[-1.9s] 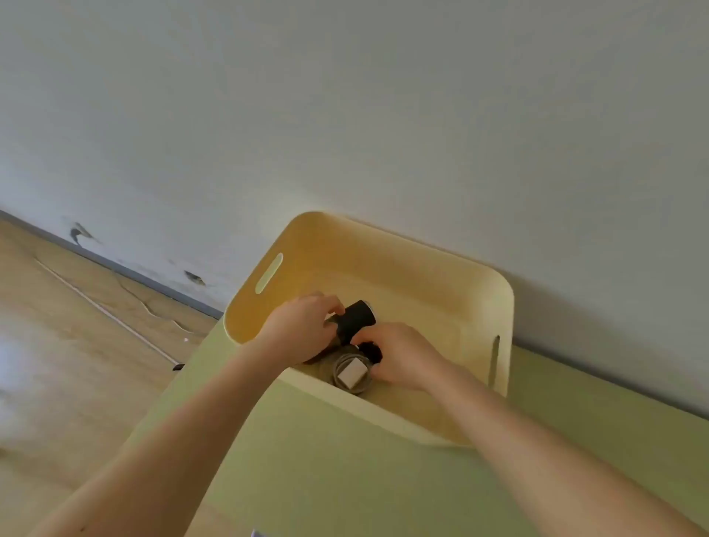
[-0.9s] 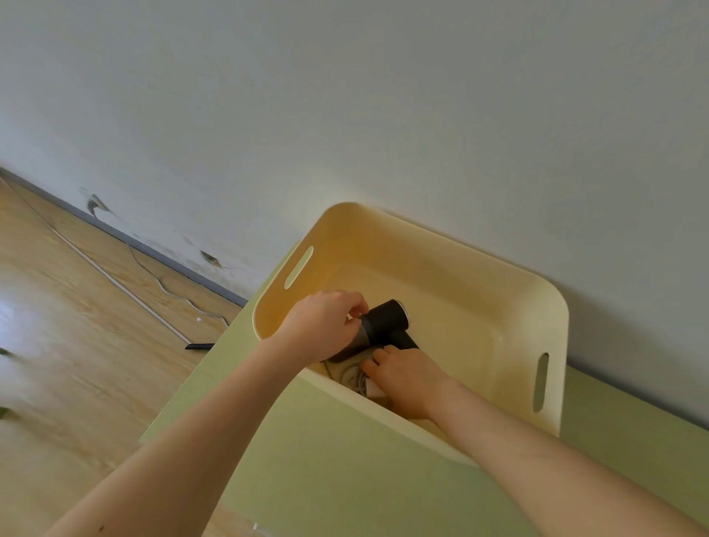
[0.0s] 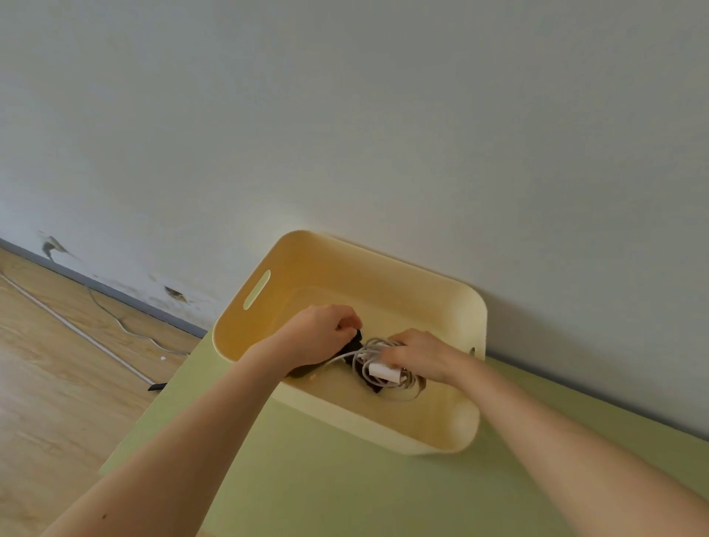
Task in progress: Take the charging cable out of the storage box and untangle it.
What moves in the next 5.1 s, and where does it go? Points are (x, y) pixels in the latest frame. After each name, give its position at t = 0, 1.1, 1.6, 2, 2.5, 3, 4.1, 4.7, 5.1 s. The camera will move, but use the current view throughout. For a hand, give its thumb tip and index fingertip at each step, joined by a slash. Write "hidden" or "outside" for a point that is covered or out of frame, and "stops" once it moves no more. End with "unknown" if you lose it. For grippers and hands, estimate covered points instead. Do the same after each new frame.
white charger with cable: (384, 371) (682, 415) (703, 442) outside outside outside outside outside outside
left hand: (351, 326)/(361, 324) (646, 370)/(620, 403) (631, 344)/(615, 373) (677, 416)/(673, 411) (697, 373)/(699, 381) (659, 418)/(651, 413) (689, 385)/(695, 409) (608, 429)/(590, 428) outside
right hand: (379, 360)/(395, 364) (681, 372)/(630, 386) (682, 439)/(686, 423) (705, 476)/(708, 442) outside outside/(704, 423) outside outside outside

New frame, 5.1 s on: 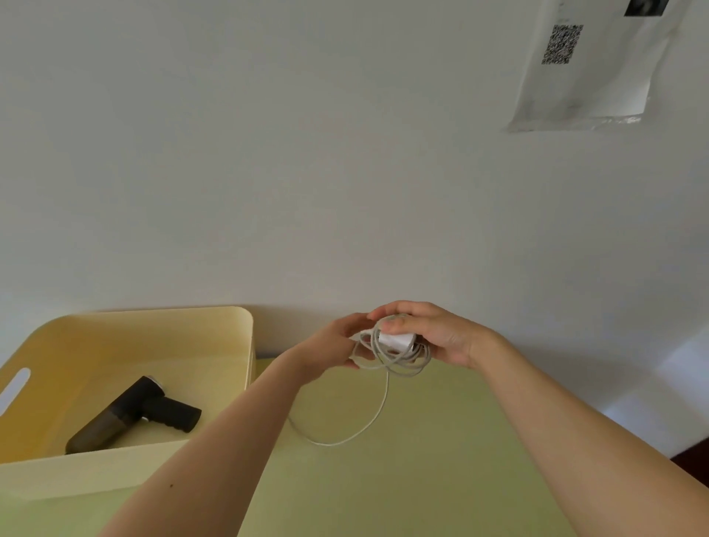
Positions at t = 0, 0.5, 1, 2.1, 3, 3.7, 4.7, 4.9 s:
white charger with cable: (397, 343) (418, 357) (425, 338) (412, 355) (406, 359) (360, 350) (366, 334) (365, 329)
left hand: (374, 347)/(384, 321) (388, 324)/(387, 326) (341, 303)/(350, 309) (373, 333)/(373, 337) (386, 360)/(397, 345) (360, 356)/(354, 345) (368, 356)/(361, 338) (374, 349)/(364, 339)
right hand: (377, 330)/(368, 320) (401, 358)/(379, 317) (404, 311)/(405, 331) (393, 366)/(387, 321) (401, 340)/(400, 327) (462, 316)/(464, 330) (374, 332)/(376, 324) (365, 337)/(365, 328)

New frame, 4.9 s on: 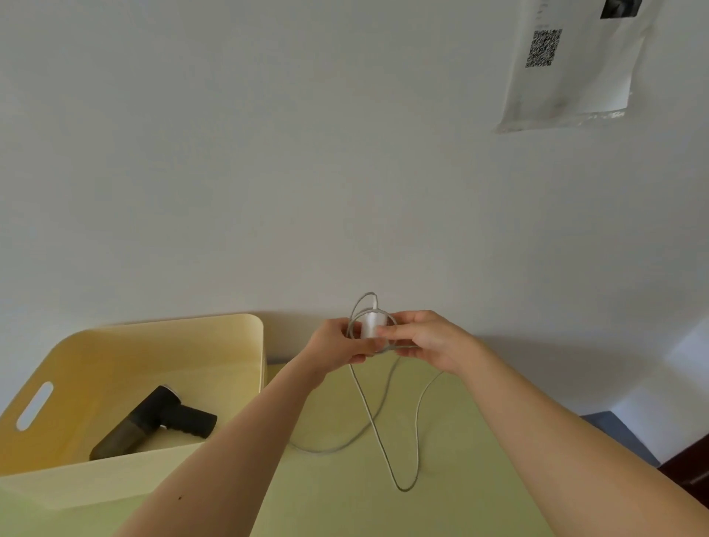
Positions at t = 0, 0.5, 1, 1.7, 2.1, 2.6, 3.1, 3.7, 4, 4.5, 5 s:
white charger with cable: (373, 327) (408, 342) (405, 342) (394, 353) (398, 346) (396, 358) (409, 352) (414, 336) (419, 333) (471, 331) (466, 368)
left hand: (383, 345)/(373, 337) (374, 344)/(364, 330) (343, 319)/(342, 325) (391, 321)/(389, 319) (348, 307)/(345, 310) (383, 326)/(386, 317) (364, 309)/(367, 315) (377, 324)/(380, 329) (376, 326)/(379, 334) (344, 393)/(333, 390) (379, 447)/(352, 417)
right hand: (374, 334)/(373, 326) (393, 339)/(400, 332) (398, 353)/(413, 343) (391, 370)/(395, 343) (398, 365)/(397, 352) (400, 370)/(414, 357) (400, 359)/(408, 345) (398, 349)/(403, 332) (406, 338)/(407, 322) (463, 329)/(472, 328) (458, 367)/(465, 362)

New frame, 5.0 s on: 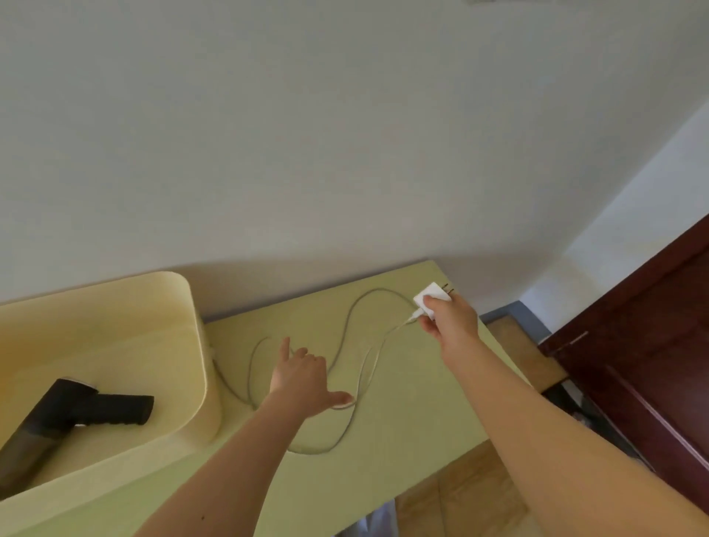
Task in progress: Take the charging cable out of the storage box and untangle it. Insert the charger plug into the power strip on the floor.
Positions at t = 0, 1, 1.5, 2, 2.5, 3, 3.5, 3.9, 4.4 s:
white charger with cable: (432, 299) (563, 373) outside outside outside (608, 372) (492, 405) (453, 416) (452, 416)
left hand: (351, 392)/(316, 366) (496, 387)/(495, 388) (695, 402)/outside (694, 385)/(690, 390) (665, 368)/(665, 371) (572, 368)/(578, 366) (475, 407)/(472, 400) (443, 416)/(441, 405) (438, 425)/(433, 408)
right hand: (425, 300)/(430, 293) (545, 378)/(555, 370) outside outside outside (607, 373)/(600, 369) (488, 405)/(489, 402) (459, 417)/(455, 413) (452, 414)/(454, 422)

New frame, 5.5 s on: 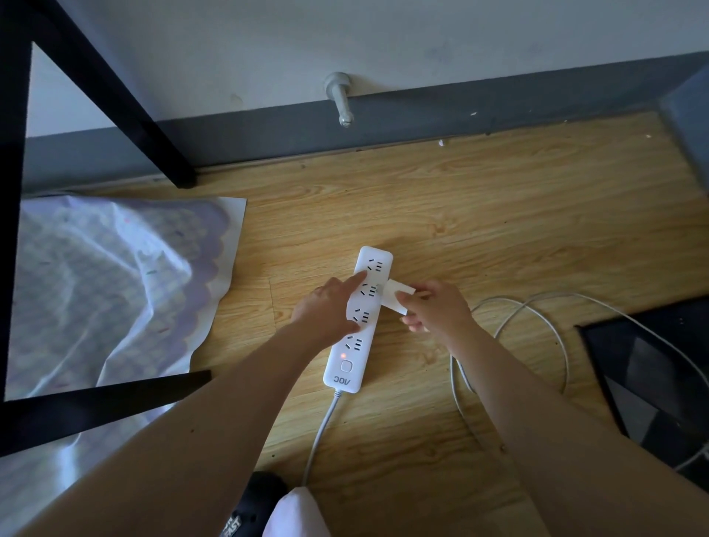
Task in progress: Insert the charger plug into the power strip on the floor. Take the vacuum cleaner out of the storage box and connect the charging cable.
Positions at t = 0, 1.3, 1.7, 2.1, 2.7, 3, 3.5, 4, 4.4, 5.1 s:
white charger with cable: (397, 296) (375, 314) (356, 306) (364, 312) (383, 324) (383, 324) (383, 324) (383, 324) hidden hidden
left hand: (358, 321)/(361, 265) (358, 325)/(361, 266) (346, 325)/(351, 295) (345, 324)/(345, 300) (336, 279)/(343, 269) (423, 246)/(428, 232) unknown
right hand: (396, 297)/(402, 292) (383, 314)/(373, 302) (361, 319)/(359, 298) (360, 328)/(357, 296) (364, 295)/(371, 268) (510, 241)/(486, 237) unknown

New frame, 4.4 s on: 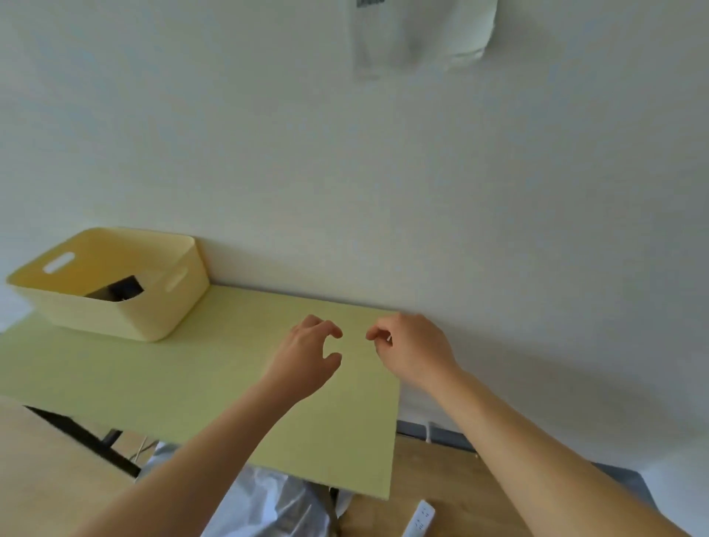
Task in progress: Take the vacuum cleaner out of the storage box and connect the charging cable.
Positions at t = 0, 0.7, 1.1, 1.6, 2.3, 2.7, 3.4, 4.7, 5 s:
black handheld vacuum cleaner: (120, 290) (120, 290) (120, 290) (120, 290) (123, 283) (129, 249) (217, 229) outside outside
left hand: (339, 353)/(342, 333) (132, 271)/(138, 258) (86, 280)/(94, 267) (83, 274)/(97, 265) (92, 262)/(102, 251) (84, 224)/(89, 212) (194, 238)/(199, 235) outside outside
right hand: (380, 335)/(364, 334) (159, 260)/(154, 264) (124, 268)/(118, 271) (128, 289)/(134, 287) (127, 301)/(137, 302) (136, 263)/(143, 270) (226, 276)/(219, 267) outside outside

